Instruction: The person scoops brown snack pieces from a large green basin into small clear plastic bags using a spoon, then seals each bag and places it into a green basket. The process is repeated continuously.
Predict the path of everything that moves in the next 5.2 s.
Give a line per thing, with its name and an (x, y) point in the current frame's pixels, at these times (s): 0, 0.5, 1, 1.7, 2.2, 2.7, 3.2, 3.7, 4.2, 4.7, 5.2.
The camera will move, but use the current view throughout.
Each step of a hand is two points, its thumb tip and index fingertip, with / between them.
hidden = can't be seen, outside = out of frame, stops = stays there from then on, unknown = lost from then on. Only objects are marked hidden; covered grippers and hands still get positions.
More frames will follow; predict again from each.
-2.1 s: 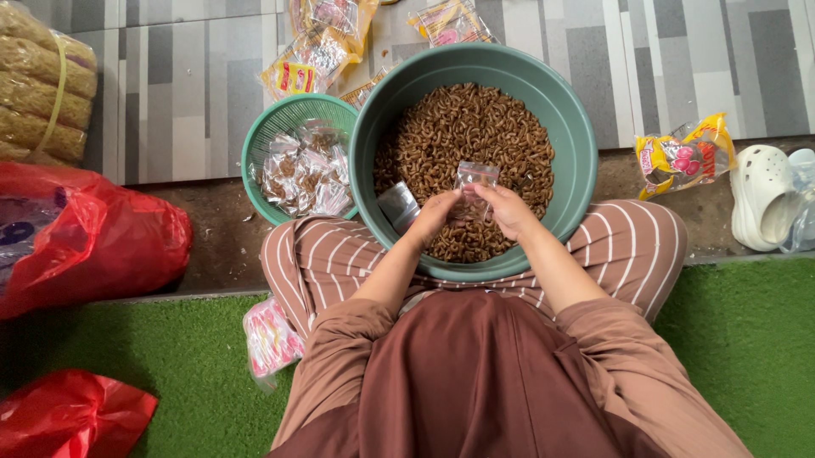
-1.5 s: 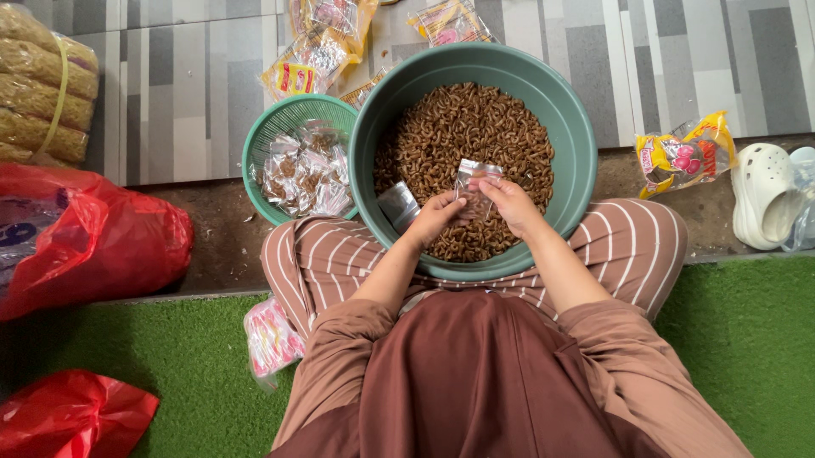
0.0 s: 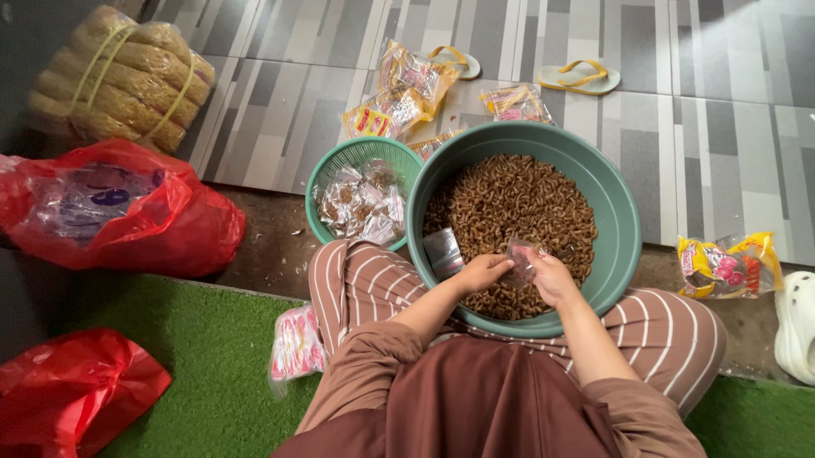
small clear plastic bag: (521, 260) (520, 263) (512, 258) (509, 259) (508, 255) (503, 249) (368, 177) hidden hidden hidden hidden
small clear plastic bag: hidden hidden hidden hidden hidden hidden hidden hidden (451, 264) (500, 263) (513, 249)
left hand: (512, 263)/(518, 267) (511, 266)/(514, 273) (505, 253)/(502, 254) (507, 260)/(505, 260) (500, 248)/(501, 249) (494, 235)/(494, 236) (378, 174)/(368, 163) (465, 249)/(462, 243) (461, 235)/(465, 234) (509, 252)/(504, 249) (518, 258)/(512, 250)
right hand: (531, 249)/(516, 251) (534, 248)/(523, 248) (522, 258)/(523, 247) (513, 262)/(512, 250) (515, 260)/(521, 241) (520, 254)/(525, 237) (519, 262)/(526, 240) (514, 274)/(517, 255) (509, 274)/(510, 257) (510, 266)/(503, 265) (513, 262)/(507, 259)

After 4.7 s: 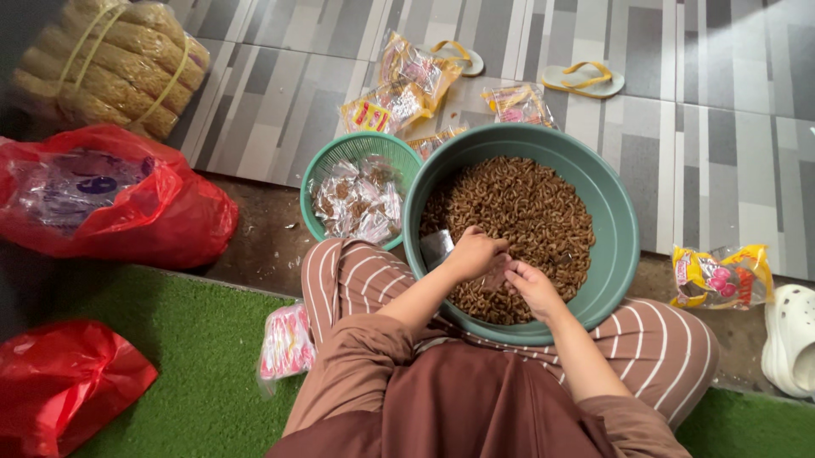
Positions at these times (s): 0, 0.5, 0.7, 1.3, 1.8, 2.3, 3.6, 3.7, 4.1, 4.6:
small clear plastic bag: (497, 270) (510, 257) (510, 265) (510, 267) (511, 257) (514, 270) (487, 251) (488, 250) stops
metal spoon: (568, 258) (568, 258) (568, 258) (568, 258) (568, 258) hidden (552, 242) (547, 242) (531, 247) (533, 246)
left hand: (506, 259)/(501, 256) (515, 266)/(509, 257) (510, 268)/(504, 270) (503, 269)/(500, 272) (516, 286)/(513, 274) (508, 289)/(513, 263) (504, 260)/(488, 248) (504, 260)/(488, 248) (502, 258)/(487, 244) (499, 255)/(484, 242)
right hand: (506, 273)/(499, 271) (510, 269)/(503, 265) (507, 276)/(505, 274) (519, 266)/(519, 265) (523, 277)/(516, 261) (505, 279)/(501, 276) (573, 232)/(569, 232) (570, 228)/(563, 230) (557, 233)/(544, 235) (562, 233)/(550, 235)

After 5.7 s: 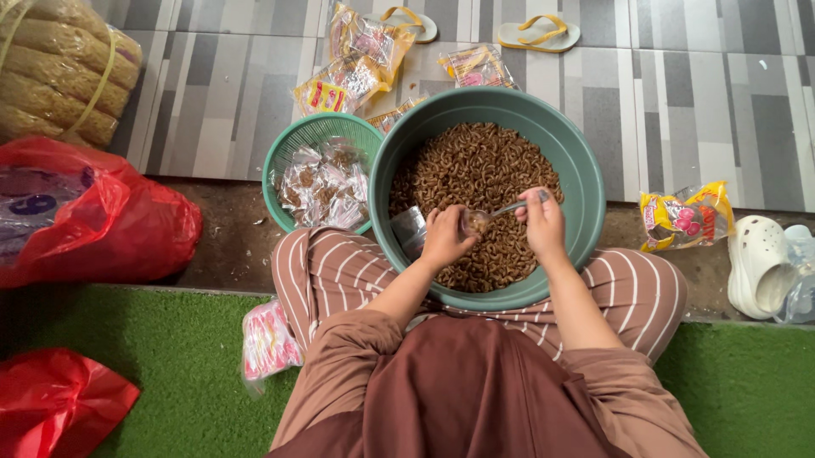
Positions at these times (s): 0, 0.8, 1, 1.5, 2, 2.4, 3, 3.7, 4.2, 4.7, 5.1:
small clear plastic bag: (472, 224) (445, 211) (438, 199) (468, 214) (478, 207) (477, 205) (481, 207) (486, 213) (483, 210) (483, 214) (488, 223)
metal spoon: (504, 210) (536, 216) (530, 226) stops
left hand: (475, 238)/(464, 210) (437, 193)/(452, 174) (413, 175)/(451, 157) (465, 193)/(488, 178) (472, 203)/(482, 194) (467, 210)/(476, 212) (470, 223)/(474, 211) (466, 232)/(474, 206) (473, 221)/(473, 217) (480, 221)/(482, 222) (484, 227)/(488, 225)
right hand: (530, 191)/(520, 198) (550, 206)/(548, 205) (538, 223)/(536, 221) (477, 223)/(470, 214) (476, 230)/(470, 223) (484, 222)/(480, 220) (483, 224)/(480, 216) (492, 220)/(487, 217) (486, 227)/(480, 221) (488, 221)/(484, 221) (493, 217)/(485, 212)

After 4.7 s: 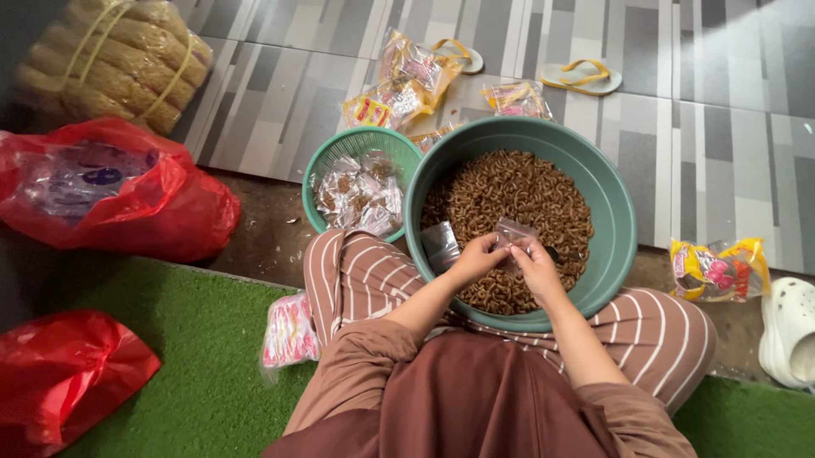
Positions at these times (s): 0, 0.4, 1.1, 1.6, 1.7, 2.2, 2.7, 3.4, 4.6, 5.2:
small clear plastic bag: (512, 242) (516, 251) (513, 251) (510, 251) (510, 250) (507, 254) (499, 246) (520, 247) (365, 176) hidden
left hand: (508, 248)/(510, 249) (512, 255)/(515, 253) (504, 249)/(505, 250) (502, 244)/(502, 245) (502, 245)/(501, 245) (506, 250)/(505, 251) (492, 233)/(491, 234) (514, 274)/(518, 260) (370, 166)/(327, 164) (459, 239)/(458, 232)
right hand: (515, 249)/(512, 248) (521, 246)/(514, 240) (525, 250)/(524, 240) (519, 251)/(518, 235) (519, 253)/(519, 234) (511, 254)/(515, 251) (513, 254)/(518, 253) (541, 240)/(542, 242) (521, 250)/(520, 242) (509, 261)/(509, 253)

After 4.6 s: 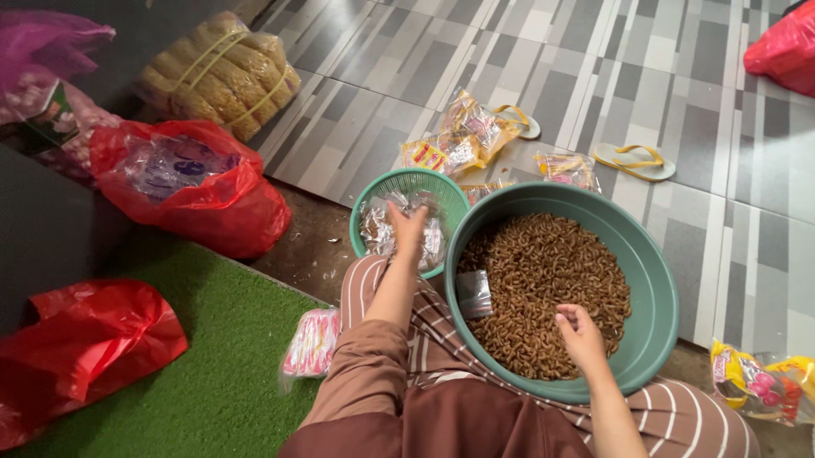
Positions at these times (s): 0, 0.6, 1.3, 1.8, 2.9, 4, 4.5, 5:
small clear plastic bag: hidden hidden (537, 313) (532, 317) (537, 314) (527, 298) stops
metal spoon: hidden (589, 323) (589, 323) (589, 323) (589, 323) (604, 319) (575, 292) (565, 279)
left hand: (424, 203)/(386, 194) (492, 289)/(493, 283) (538, 318)/(537, 309) (531, 304)/(526, 288) (534, 319)/(531, 317) (535, 311)/(528, 292) stops
right hand: (555, 312)/(555, 304) (541, 321)/(541, 313) (540, 319)/(536, 319) (540, 330)/(539, 335) (545, 323)/(540, 317) (588, 327)/(623, 324) (585, 296)/(608, 285) (559, 286)/(571, 272)

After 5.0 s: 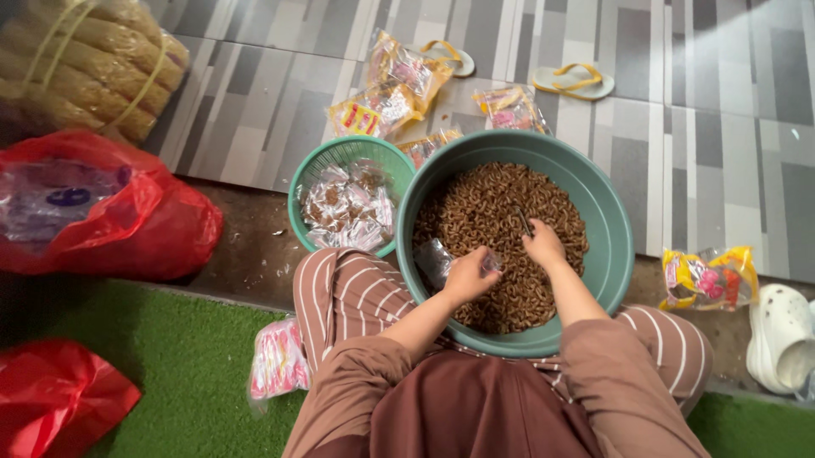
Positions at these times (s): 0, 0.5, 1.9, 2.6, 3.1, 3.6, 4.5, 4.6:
small clear plastic bag: (489, 263) (482, 255) (461, 244) (500, 258) (482, 264) (491, 268) (531, 257) (532, 258)
metal spoon: (526, 225) (550, 237) (530, 240) (534, 253) (559, 276) hidden hidden hidden
left hand: (498, 274)/(491, 257) (495, 261)/(484, 247) (476, 247)/(461, 228) (506, 273)/(498, 244) (484, 250)/(499, 223) (505, 265)/(494, 226) (511, 274)/(509, 267) (511, 274)/(509, 269)
right hand: (521, 234)/(530, 216) (555, 220)/(557, 223) (560, 237)/(545, 238) (556, 244)/(546, 247) (569, 266)/(567, 267) (527, 272)/(537, 252) (529, 273)/(524, 264) (525, 276)/(521, 268)

